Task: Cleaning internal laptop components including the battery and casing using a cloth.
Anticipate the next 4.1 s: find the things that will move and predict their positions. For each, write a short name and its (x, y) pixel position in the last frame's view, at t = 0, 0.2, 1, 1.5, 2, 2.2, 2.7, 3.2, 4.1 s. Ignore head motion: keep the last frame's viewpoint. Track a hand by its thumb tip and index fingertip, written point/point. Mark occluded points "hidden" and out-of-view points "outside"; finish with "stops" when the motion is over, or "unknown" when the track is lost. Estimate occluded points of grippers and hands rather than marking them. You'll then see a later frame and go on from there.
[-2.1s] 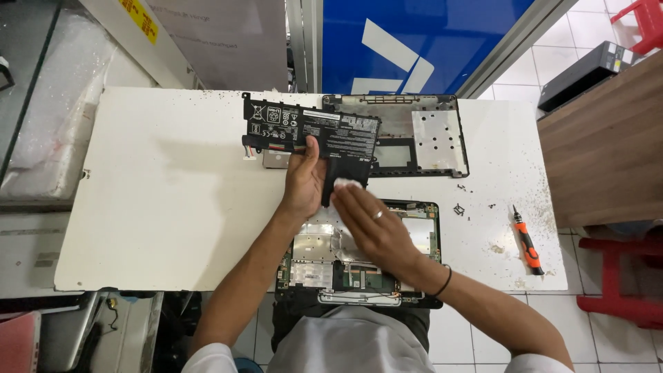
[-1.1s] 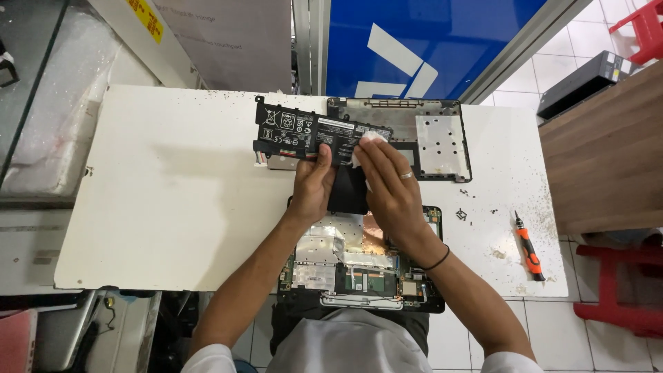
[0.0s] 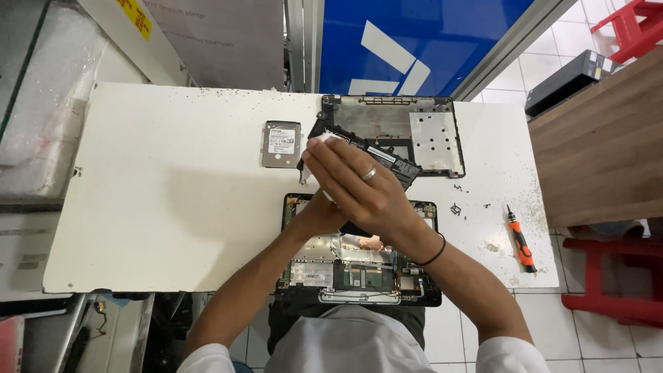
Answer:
black L-shaped laptop battery: (373, 166) (354, 172) (337, 153) (343, 155) (341, 148) (338, 149) (327, 146) stops
white cleaning cloth: (319, 150) (323, 136) (356, 158) (351, 165) (329, 160) (373, 161) (347, 192) (321, 178) (356, 168)
left hand: (365, 181)/(368, 196) (363, 179)/(363, 196) (354, 179)/(346, 204) (364, 184)/(361, 202) (353, 176)/(353, 190) (349, 170)/(347, 191) (308, 138)/(331, 107) (291, 137)/(338, 109) (287, 134)/(330, 106)
right hand: (321, 167)/(305, 160) (325, 149)/(313, 133) (355, 160)/(346, 148) (351, 168)/(335, 160) (338, 160)/(318, 155) (382, 164)/(363, 156) (360, 196)/(337, 191) (327, 181)/(309, 176) (367, 177)/(350, 163)

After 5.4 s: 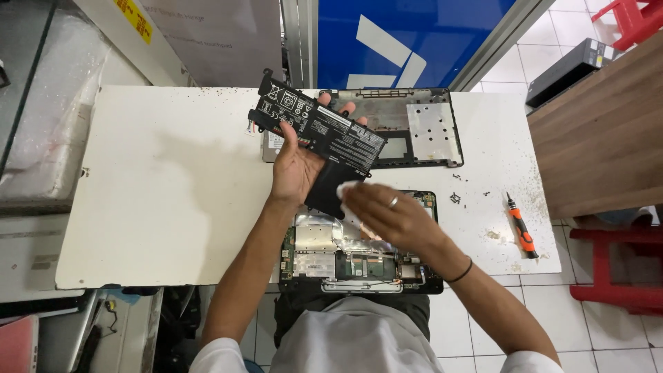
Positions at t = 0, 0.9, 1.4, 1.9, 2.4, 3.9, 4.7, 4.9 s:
black L-shaped laptop battery: (325, 138) (332, 139) (333, 137) (334, 135) (333, 137) (324, 144) (324, 141) (318, 155)
white cleaning cloth: (346, 193) (321, 202) (317, 206) (322, 201) (329, 194) (347, 190) (326, 169) (306, 180)
left hand: (281, 121)/(326, 96) (294, 125)/(338, 102) (296, 124)/(338, 101) (299, 124)/(340, 101) (299, 122)/(340, 102) (321, 152)/(346, 135) (297, 140)/(351, 127) (285, 137)/(345, 107)
right hand: (356, 201)/(342, 203) (328, 214)/(316, 213) (327, 217)/(313, 215) (335, 211)/(320, 210) (339, 208)/(323, 205) (349, 188)/(344, 185) (324, 172)/(316, 159) (290, 218)/(291, 188)

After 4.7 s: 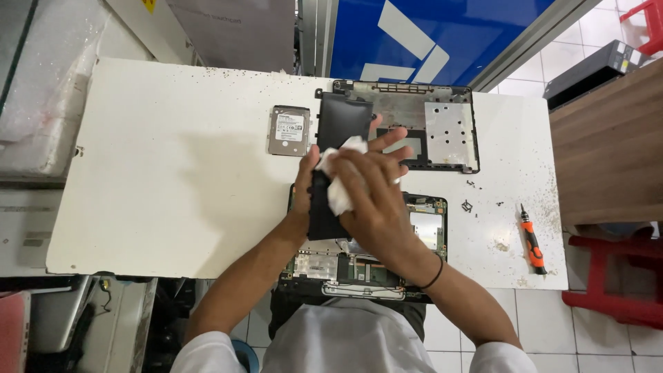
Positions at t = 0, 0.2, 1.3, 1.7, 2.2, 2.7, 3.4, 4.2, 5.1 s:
black L-shaped laptop battery: (340, 145) (332, 161) (335, 175) (339, 163) (336, 156) (331, 165) (358, 181) (360, 212) (242, 192)
white cleaning cloth: (340, 176) (317, 187) (337, 125) (318, 198) (317, 193) (373, 177) (418, 218) (470, 252) (322, 208)
left hand: (311, 141)/(370, 131) (299, 140)/(367, 110) (313, 135)/(351, 134) (300, 128)/(369, 116) (290, 122)/(352, 105) (293, 125)/(356, 108) (336, 140)/(358, 127) (337, 156)/(335, 174) (236, 142)/(224, 164)
right hand: (337, 179)/(331, 165) (298, 227)/(301, 195) (335, 145)/(332, 119) (329, 221)/(309, 205) (323, 216)/(303, 202) (371, 203)/(358, 184) (403, 204)/(396, 190) (453, 215)/(444, 207) (312, 208)/(322, 186)

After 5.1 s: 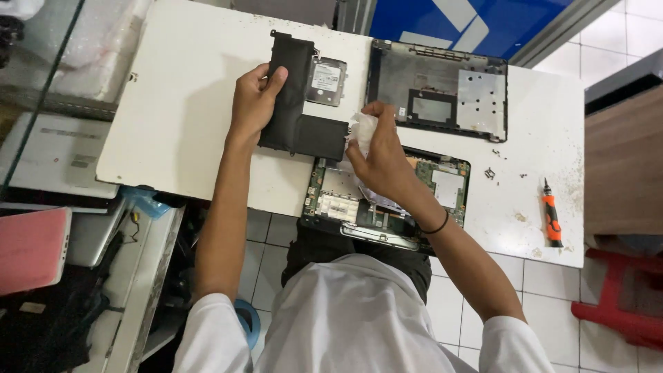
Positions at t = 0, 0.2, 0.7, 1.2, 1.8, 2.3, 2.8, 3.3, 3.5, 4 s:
black L-shaped laptop battery: (290, 107) (272, 98) (262, 93) (260, 99) (245, 116) (286, 102) stops
white cleaning cloth: (363, 131) (309, 112) (263, 97) (438, 100) (507, 181) (529, 197) (559, 212) (539, 197) (524, 193) (524, 193)
left hand: (284, 68)/(270, 90) (266, 57)/(242, 81) (254, 63)/(250, 71) (251, 70)/(232, 56) (253, 104)/(232, 98) (325, 108)/(310, 89) (518, 215)/(541, 197) (507, 211)/(520, 188) (496, 151)/(483, 127) (412, 80)/(390, 69)
right hand: (349, 140)/(362, 118) (320, 129)/(311, 103) (288, 119)/(274, 91) (447, 122)/(464, 100) (479, 196)/(497, 176) (487, 204)/(504, 188) (515, 214)/(545, 212) (538, 211)/(546, 196) (533, 163)/(549, 148) (505, 102)/(522, 99)

